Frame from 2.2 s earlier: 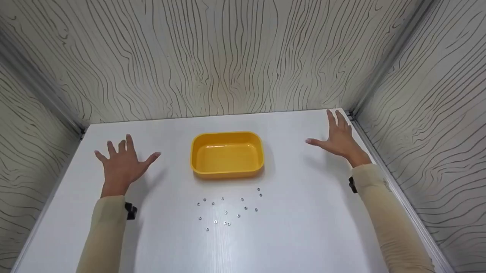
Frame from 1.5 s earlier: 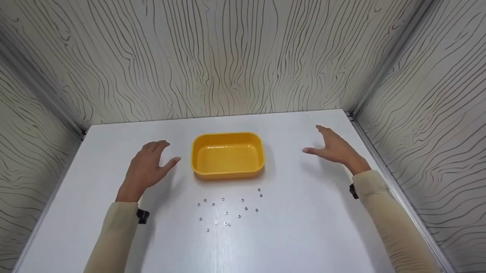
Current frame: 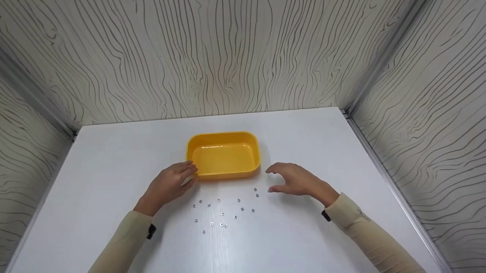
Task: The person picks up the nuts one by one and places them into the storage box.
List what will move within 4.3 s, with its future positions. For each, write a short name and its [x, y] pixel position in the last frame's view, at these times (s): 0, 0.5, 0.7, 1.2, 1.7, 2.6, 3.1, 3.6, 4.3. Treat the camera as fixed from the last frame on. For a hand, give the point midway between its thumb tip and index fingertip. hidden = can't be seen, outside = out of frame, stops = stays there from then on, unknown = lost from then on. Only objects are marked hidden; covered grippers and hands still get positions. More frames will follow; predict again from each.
small silver nut: [257, 196] [257, 196] [257, 196] hidden hidden hidden hidden hidden [244, 161]
right hand: [273, 188] [266, 201] [264, 204] [263, 206] [264, 204] [265, 202] [266, 200] [261, 191] [251, 168]

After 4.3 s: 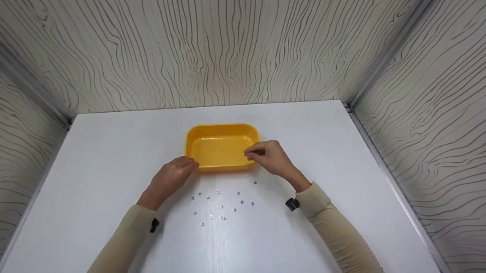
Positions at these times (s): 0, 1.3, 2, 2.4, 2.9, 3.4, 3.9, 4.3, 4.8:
small silver nut: [245, 155] [245, 142] [245, 155] stops
right hand: [252, 161] [250, 142] [253, 148] [254, 159] [253, 175] [253, 189] [261, 193] stops

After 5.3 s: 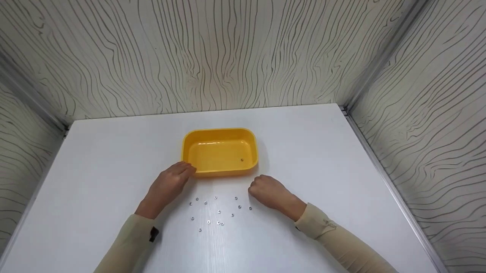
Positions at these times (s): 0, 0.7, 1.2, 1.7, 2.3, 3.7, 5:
small silver nut: hidden hidden hidden hidden [246, 178] [239, 144] [236, 157]
right hand: [261, 197] [261, 197] [258, 198] [256, 196] [250, 183] [243, 146] [250, 165]

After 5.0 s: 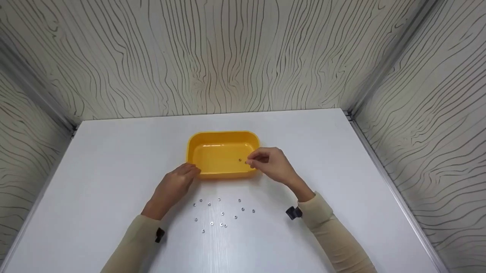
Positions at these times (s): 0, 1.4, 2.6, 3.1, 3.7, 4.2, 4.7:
small silver nut: [254, 211] hidden hidden hidden hidden hidden [256, 176]
right hand: [253, 167] [257, 221] [257, 222] [258, 222] [260, 220] [261, 208] [263, 182]

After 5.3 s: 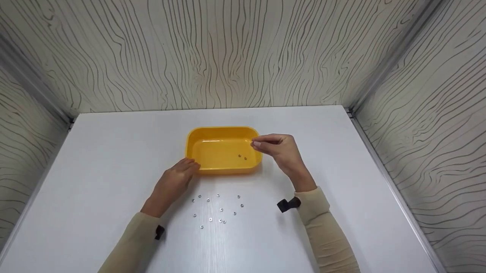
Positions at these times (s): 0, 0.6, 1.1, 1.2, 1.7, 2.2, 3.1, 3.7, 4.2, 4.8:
right hand: [261, 148] [254, 143] [255, 143] [252, 148] [243, 189] [246, 206] [246, 216] [250, 217] [250, 217] [251, 208]

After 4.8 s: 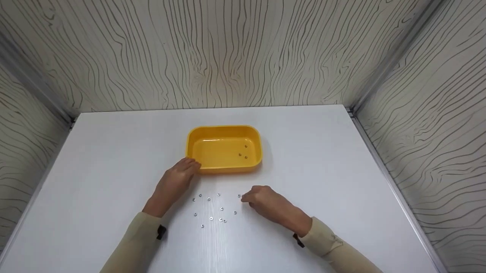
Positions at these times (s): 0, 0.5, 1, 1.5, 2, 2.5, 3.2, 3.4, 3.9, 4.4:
small silver nut: hidden [253, 176] [255, 156] [251, 143] [247, 143] [249, 144] [251, 148] [251, 149] stops
right hand: [252, 208] [258, 183] [262, 160] [258, 146] [254, 145] [256, 147] [254, 159] [252, 167] [241, 195] [240, 207]

